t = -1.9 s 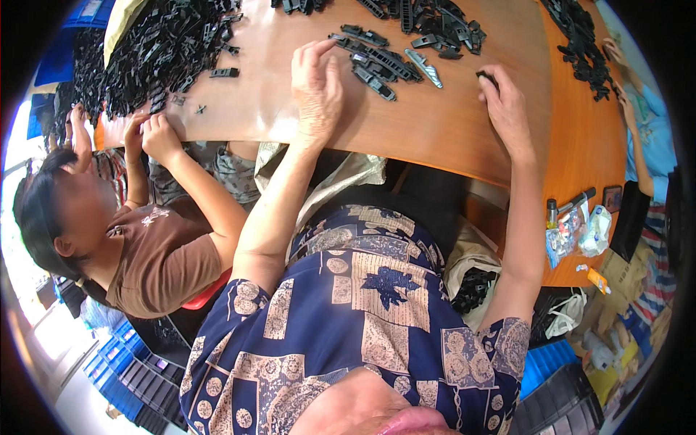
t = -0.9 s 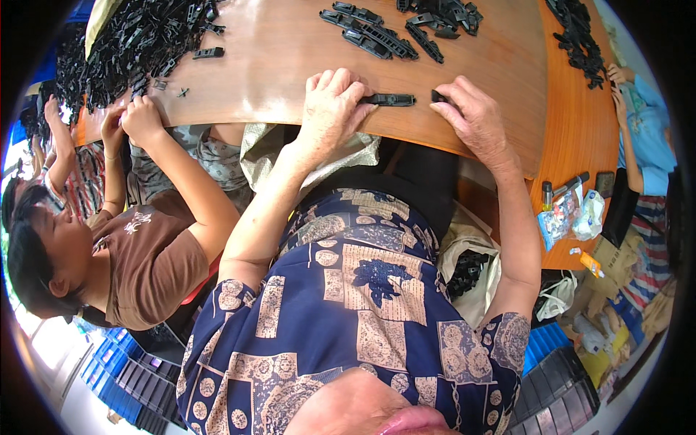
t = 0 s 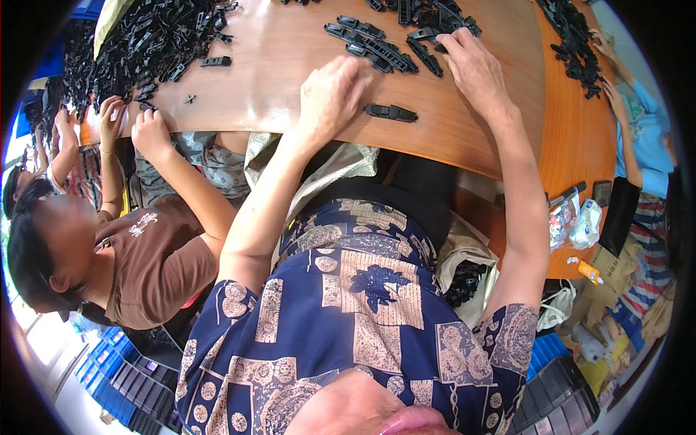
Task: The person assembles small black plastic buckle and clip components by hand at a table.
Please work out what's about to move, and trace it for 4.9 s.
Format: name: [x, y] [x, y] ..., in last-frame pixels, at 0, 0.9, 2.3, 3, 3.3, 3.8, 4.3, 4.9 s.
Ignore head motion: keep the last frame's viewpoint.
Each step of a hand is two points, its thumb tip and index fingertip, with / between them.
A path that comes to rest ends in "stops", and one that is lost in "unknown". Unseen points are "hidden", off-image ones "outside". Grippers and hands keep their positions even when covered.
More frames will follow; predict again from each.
long black plastic buckle: hidden [396, 94] [412, 107] stops
long black plastic buckle: hidden hidden hidden [409, 75] [413, 83] [425, 92] [418, 93] [425, 100]
small black plastic clip: [442, 47] [470, 102] hidden hidden hidden hidden hidden hidden
small black plastic clip: hidden hidden hidden [471, 99] [472, 104] [445, 102] hidden hidden
small black plastic clip: hidden hidden hidden hidden hidden hidden [444, 49] [461, 58]
left hand: [369, 82]/[366, 67] [384, 99]/[393, 76] [368, 59]/[381, 45] [389, 84]/[396, 72] [388, 81]/[389, 68] [406, 97]/[409, 84] [402, 91]/[404, 79] [404, 83]/[412, 72]
right hand: [449, 53]/[445, 44] [468, 108]/[472, 96] [421, 33]/[409, 25] [474, 106]/[475, 85] [476, 107]/[471, 89] [446, 110]/[454, 101] [435, 95]/[431, 82] [456, 58]/[457, 43]

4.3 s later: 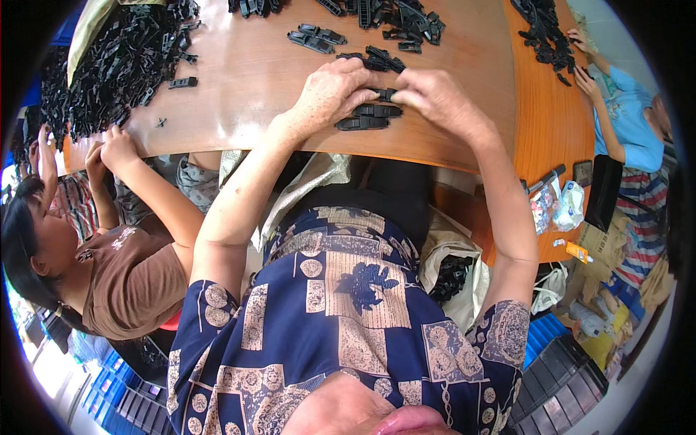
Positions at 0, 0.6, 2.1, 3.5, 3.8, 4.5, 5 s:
long black plastic buckle: [362, 123] [362, 123] [362, 123] [362, 123] [362, 123] [362, 123] [323, 142]
long black plastic buckle: [386, 59] [386, 59] [386, 59] [396, 74] [402, 74] [406, 75] [393, 67]
small black plastic clip: [410, 47] [428, 54] hidden hidden hidden hidden hidden
small black plastic clip: hidden hidden hidden [449, 98] [458, 99] [426, 82] hidden
left hand: [369, 94]/[371, 80] [370, 85]/[378, 73] [387, 83]/[388, 66] [378, 73]/[380, 61] [386, 73]/[388, 61] [391, 79]/[391, 68] [384, 120]/[386, 85]
right hand: [403, 94]/[399, 81] [423, 54]/[423, 39] [423, 62]/[424, 53] [448, 101]/[460, 89] [451, 105]/[463, 97] [425, 90]/[433, 82] [413, 74]/[410, 62]

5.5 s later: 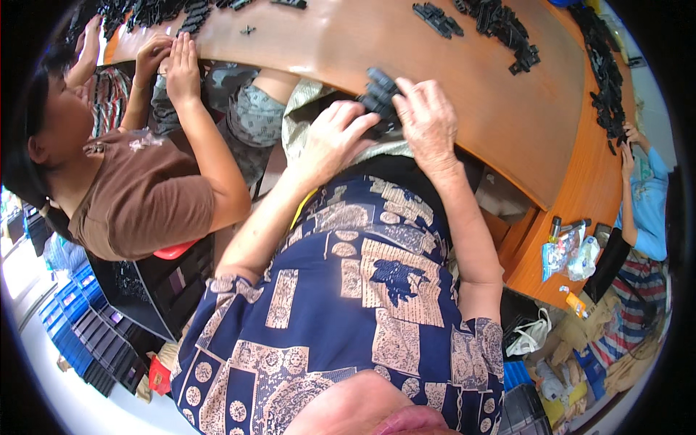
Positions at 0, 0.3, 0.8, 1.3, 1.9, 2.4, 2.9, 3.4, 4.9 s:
small black plastic clip: hidden hidden hidden [503, 62] [479, 105] [477, 110] hidden hidden hidden
small black plastic clip: hidden hidden hidden [508, 78] [508, 78] [508, 78] [508, 78] [500, 75] [474, 78]
left hand: [371, 145]/[377, 118] [347, 115]/[347, 106] [455, 42]/[444, 23] [447, 107]/[468, 103] [437, 99]/[444, 86] [437, 101]/[437, 86] [437, 103]/[441, 90] [436, 76]/[434, 62] [449, 77]/[447, 63]
right hand: [394, 101]/[400, 84] [370, 129]/[371, 112] [517, 94]/[521, 87] [500, 66]/[507, 67] [478, 108]/[482, 97] [476, 117]/[482, 107] [461, 112]/[470, 106] [490, 73]/[496, 56] [470, 79]/[478, 74]

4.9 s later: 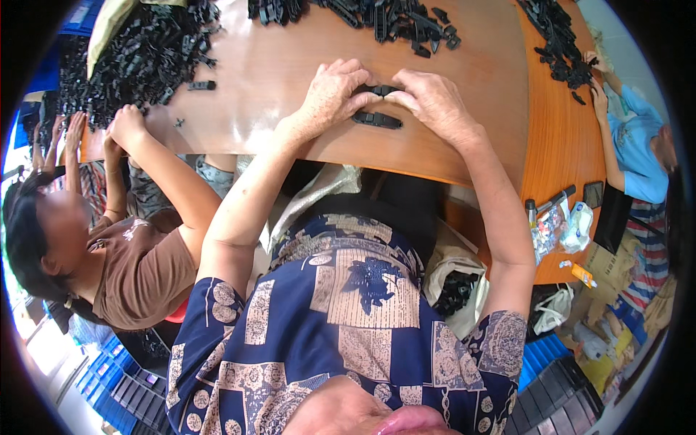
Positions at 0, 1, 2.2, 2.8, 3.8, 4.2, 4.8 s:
long black plastic buckle: hidden hidden hidden hidden [392, 60] [398, 67] [404, 69]
small black plastic clip: hidden [430, 62] [407, 80] hidden hidden hidden hidden
small black plastic clip: hidden hidden hidden hidden [430, 91] [430, 93] [437, 76]
left hand: [374, 95]/[369, 81] [358, 61]/[354, 53] [365, 82]/[364, 72] [370, 23]/[372, 14] [375, 58]/[376, 47] [379, 68]/[382, 55] [385, 68]/[389, 56]
right hand: [394, 90]/[402, 81] [426, 65]/[430, 58] [402, 87]/[414, 78] [410, 51]/[389, 36] [426, 99]/[437, 83] [449, 96]/[433, 80] [424, 87]/[440, 80]

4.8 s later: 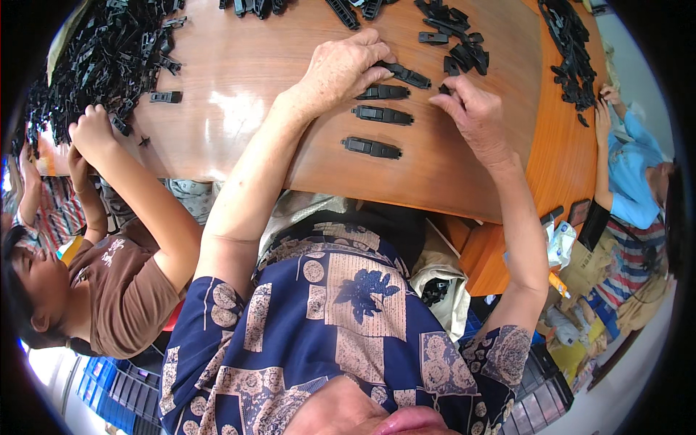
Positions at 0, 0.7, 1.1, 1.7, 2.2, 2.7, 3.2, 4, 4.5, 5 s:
long black plastic buckle: [372, 148] [372, 148] [372, 148] [372, 148] [372, 148] [355, 159] hidden hidden hidden hidden
long black plastic buckle: [383, 115] [383, 115] [383, 115] [383, 115] [383, 115] [359, 142] hidden hidden hidden hidden
long black plastic buckle: [384, 92] [384, 92] [384, 92] [384, 92] [384, 92] [355, 129] hidden hidden hidden hidden
long black plastic buckle: [407, 75] [404, 75] [410, 77] [411, 75] [403, 79] [357, 107] hidden hidden hidden hidden
bunch of black buckles: hidden outside outside outside outside outside outside outside [362, 37] [346, 72]
bunch of small black clips: hidden hidden hidden [458, 34] [458, 34] [458, 34] [458, 34] [442, 39] [460, 78] [468, 104]
left hand: [384, 72]/[390, 58] [388, 74]/[390, 63] [388, 75]/[389, 64] [393, 77]/[394, 63] [380, 79]/[380, 65] [299, 167]/[302, 158] [261, 88]/[244, 68] outside [385, 33]/[367, 5] [354, 113]/[350, 101]
right hand: [428, 100]/[447, 95] [402, 78]/[423, 72] [445, 33]/[446, 27] [596, 98]/[597, 100] [433, 78]/[439, 55] [355, 160]/[349, 108] [294, 212]/[264, 186] [411, 21]/outside [444, 86]/[440, 68] [445, 120]/[457, 103]

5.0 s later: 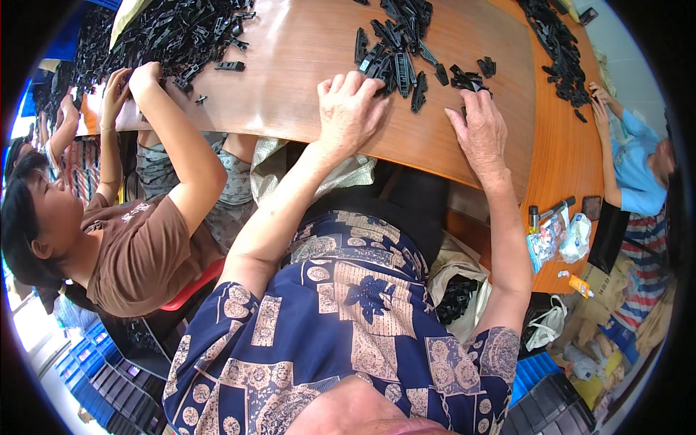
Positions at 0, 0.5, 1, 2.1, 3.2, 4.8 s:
long black plastic buckle: hidden [379, 75] [363, 82] [416, 136] [408, 123] [408, 123]
long black plastic buckle: [419, 91] [419, 91] [419, 91] [419, 91] [419, 91] [421, 106]
bunch of black buckles: [375, 60] [362, 52] stops
left hand: [381, 99]/[378, 87] [374, 90]/[368, 76] [347, 94]/[344, 85] [393, 137]/[392, 131] [395, 121]/[394, 108] [407, 100]/[418, 90]
right hand: [455, 109]/[462, 93] [466, 126]/[471, 112] [466, 126]/[473, 114] [432, 145]/[436, 139] [477, 106]/[485, 93] [448, 140]/[467, 134]

